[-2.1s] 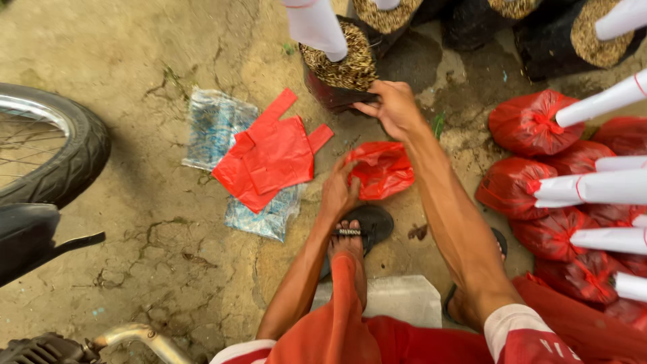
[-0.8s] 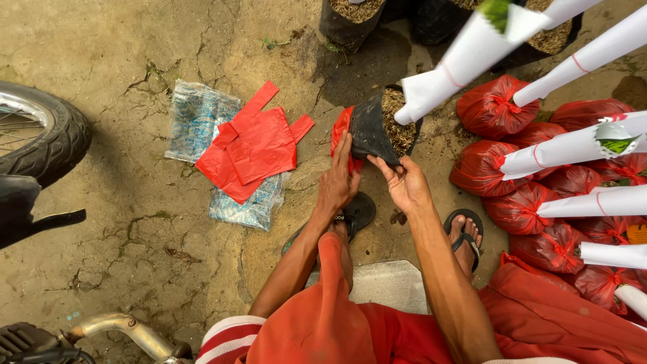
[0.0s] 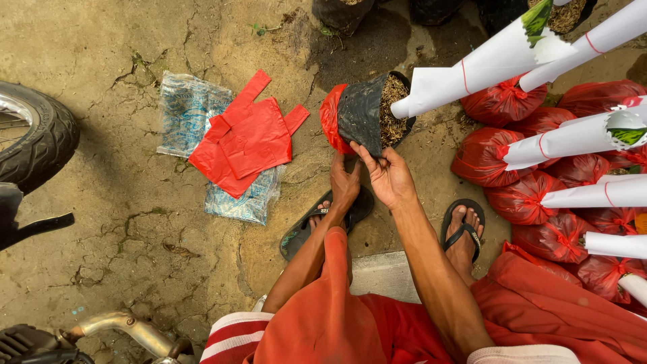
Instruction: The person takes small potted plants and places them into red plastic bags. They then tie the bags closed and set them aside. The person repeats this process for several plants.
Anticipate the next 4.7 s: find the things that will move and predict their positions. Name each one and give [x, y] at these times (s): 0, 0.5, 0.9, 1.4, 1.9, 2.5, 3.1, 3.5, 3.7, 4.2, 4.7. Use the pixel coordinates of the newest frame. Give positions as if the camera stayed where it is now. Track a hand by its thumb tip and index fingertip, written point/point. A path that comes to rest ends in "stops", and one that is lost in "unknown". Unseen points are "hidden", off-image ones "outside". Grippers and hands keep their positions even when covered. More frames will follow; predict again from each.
potted plant in white paper cone: [402, 107] [413, 105] [389, 147] [366, 172] [364, 166] [369, 171] [367, 164] [388, 121] [385, 123] [374, 143] [366, 137]
red plastic bag: [333, 117] [343, 111] [349, 106] [369, 104] [366, 103] [361, 115] [360, 116] [355, 159] [360, 160] [362, 114] [361, 112]
left hand: [360, 160]/[353, 149] [378, 154]/[386, 156] [372, 189]/[381, 185] [347, 102]/[348, 99] [337, 102]/[338, 101] [346, 122]/[338, 116] [334, 123]/[329, 121] [347, 130]/[342, 131] [349, 126]/[347, 132] [338, 138]/[337, 136] [342, 125]/[338, 123]
right hand: [380, 148]/[386, 160] [384, 141]/[391, 158] [404, 154]/[403, 159] [402, 163]/[394, 161] [399, 155]/[399, 160] [406, 157]/[406, 161] [406, 158]/[407, 161] [414, 157]/[410, 158] [415, 154]/[411, 154] [430, 141]/[425, 139] [404, 161]/[402, 159]

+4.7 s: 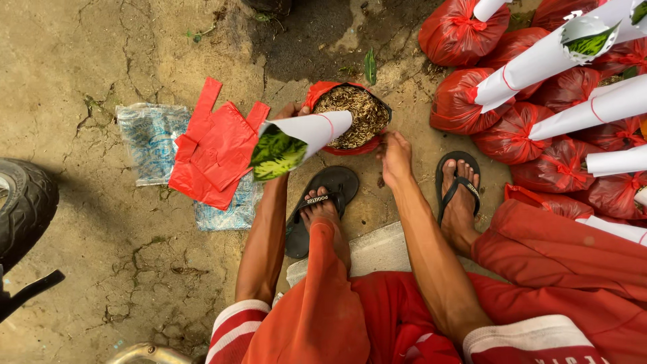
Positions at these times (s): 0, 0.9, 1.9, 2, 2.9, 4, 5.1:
potted plant in white paper cone: [339, 122] [350, 139] [348, 135] [350, 132] [341, 126] [340, 133] [388, 95]
red plastic bag: [326, 97] [325, 112] [352, 107] [352, 104] [360, 105] [357, 111] [340, 107]
left hand: [309, 118]/[305, 115] [331, 129]/[328, 129] [312, 147]/[300, 138] [318, 149]/[308, 141] [309, 134]/[307, 137] [322, 159]/[314, 153] [332, 142]/[338, 152]
right hand: [386, 135]/[383, 135] [383, 127]/[396, 122] [386, 132]/[392, 135] [384, 132]/[392, 133] [377, 129]/[386, 132] [371, 157]/[376, 155] [387, 133]/[373, 131]

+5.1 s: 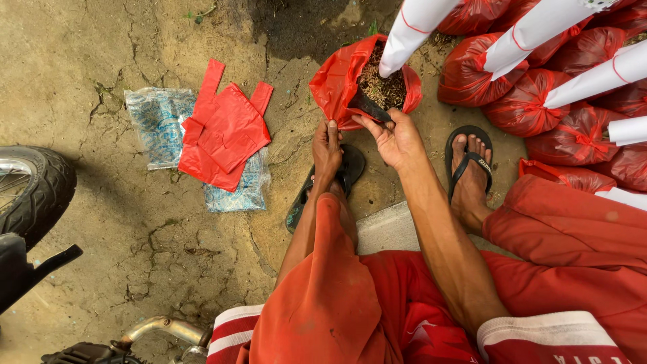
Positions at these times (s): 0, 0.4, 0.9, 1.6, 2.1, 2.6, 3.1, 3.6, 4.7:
potted plant in white paper cone: [387, 69] [373, 71] [349, 87] [335, 70] [356, 91] [346, 90] [347, 87] [356, 88] [350, 101]
red plastic bag: [340, 86] [334, 82] [380, 75] [367, 103] [327, 94] [371, 90] [369, 102] [340, 95] [383, 94]
left hand: [333, 122]/[340, 132] [347, 122]/[355, 129] [324, 107]/[320, 105] [329, 90]/[320, 93] [361, 123]/[355, 112] [338, 115]/[346, 101] [345, 109]/[343, 97] [348, 112]/[348, 86] [366, 132]/[349, 119]
right hand: [389, 109]/[374, 108] [379, 113]/[371, 118] [393, 94]/[397, 89] [372, 83]/[377, 82] [369, 117]/[363, 115] [363, 117]/[379, 119] [381, 113]/[381, 108] [363, 122]/[360, 120] [365, 119]/[357, 118]

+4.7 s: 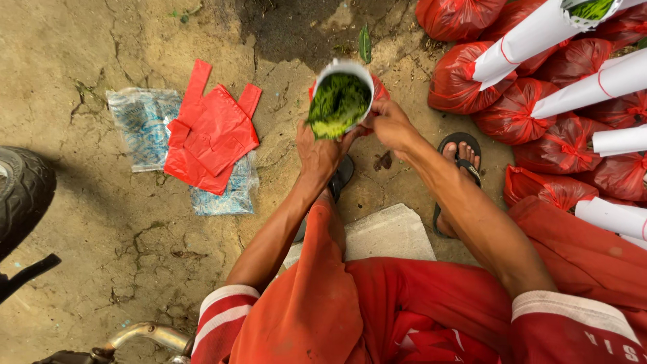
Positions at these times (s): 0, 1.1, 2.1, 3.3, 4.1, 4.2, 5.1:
potted plant in white paper cone: [345, 101] [340, 99] [345, 104] [357, 89] [347, 85] [352, 81] [350, 88]
red plastic bag: [377, 95] [364, 91] [359, 93] [341, 104] [364, 100] [365, 96] [355, 107]
left hand: [360, 132]/[343, 119] [349, 117]/[348, 109] [333, 131]/[331, 131] [363, 125]/[349, 108] [352, 112]/[351, 105] [349, 115]/[347, 109] [347, 117]/[346, 110]
right hand: [359, 119]/[352, 118] [359, 121]/[356, 113] [371, 110]/[375, 101] [360, 116]/[356, 112] [371, 112]/[376, 105] [366, 114]/[373, 115] [360, 120]/[364, 114]

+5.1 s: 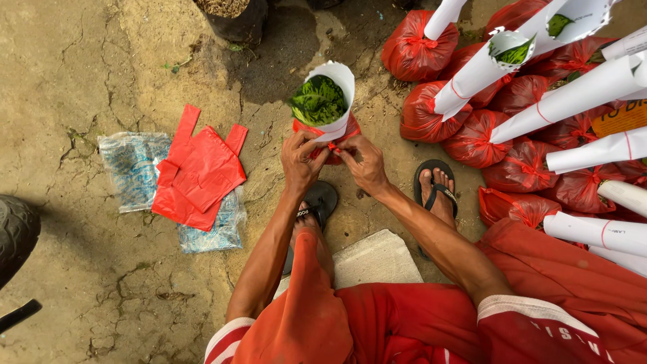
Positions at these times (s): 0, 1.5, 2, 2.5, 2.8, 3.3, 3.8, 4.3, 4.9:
potted plant in white paper cone: [328, 123] [326, 118] [334, 126] [334, 120] [332, 121] [335, 115] [337, 114] [337, 90] outside
red plastic bag: [334, 140] [347, 125] [346, 127] [349, 122] [347, 121] [343, 127] [340, 132] [330, 116] [358, 16]
red plastic bag: [207, 169] [207, 169] [207, 169] [207, 169] [207, 169] [207, 169] [207, 169] [207, 169] [219, 147]
left hand: [327, 149]/[325, 143] [333, 146]/[326, 140] [330, 146]/[323, 145] [334, 148]/[328, 143] [334, 146]/[328, 143] [326, 142]/[320, 146] [312, 137]/[307, 131] [259, 154]/[253, 149] [220, 160]/[216, 162]
right hand: [340, 151]/[342, 146] [341, 144]/[341, 140] [336, 147]/[337, 144] [337, 139]/[337, 139] [335, 138]/[330, 133] [341, 132]/[341, 129] [336, 155]/[359, 111] [315, 137]/[364, 88] [345, 31]/outside

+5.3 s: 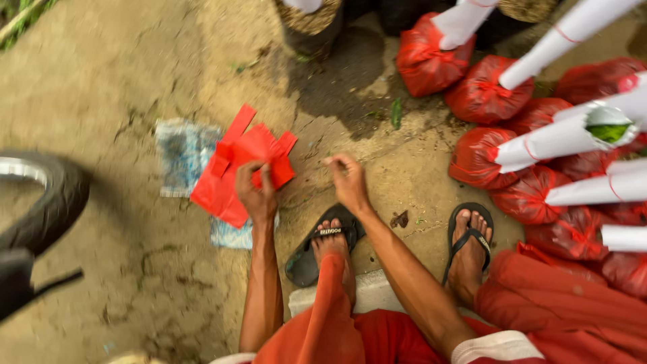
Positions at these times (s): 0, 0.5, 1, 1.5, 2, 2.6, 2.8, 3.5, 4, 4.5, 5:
red plastic bag: [261, 157] [319, 184] [369, 167] [387, 146] [407, 157] [364, 203] [385, 191] [351, 174] [354, 193] [327, 164] [326, 151]
left hand: [266, 165]/[262, 167] [268, 192]/[263, 185] [290, 192]/[262, 175] [322, 161]/[337, 153] [336, 147]/[342, 164] [373, 164]/[362, 183] [368, 178]/[351, 184] [305, 165]/[299, 158] [314, 173]/[309, 161] [294, 163]/[286, 151] [305, 173]/[310, 168]
right hand: [325, 161]/[324, 162] [344, 177]/[332, 173] [424, 164]/[409, 136] [445, 156]/[448, 120] [455, 140]/[452, 126] [367, 195]/[371, 192] [411, 174]/[415, 181] [410, 183]/[407, 175] [399, 173]/[380, 172] [360, 156]/[379, 167] [313, 33]/[320, 50]

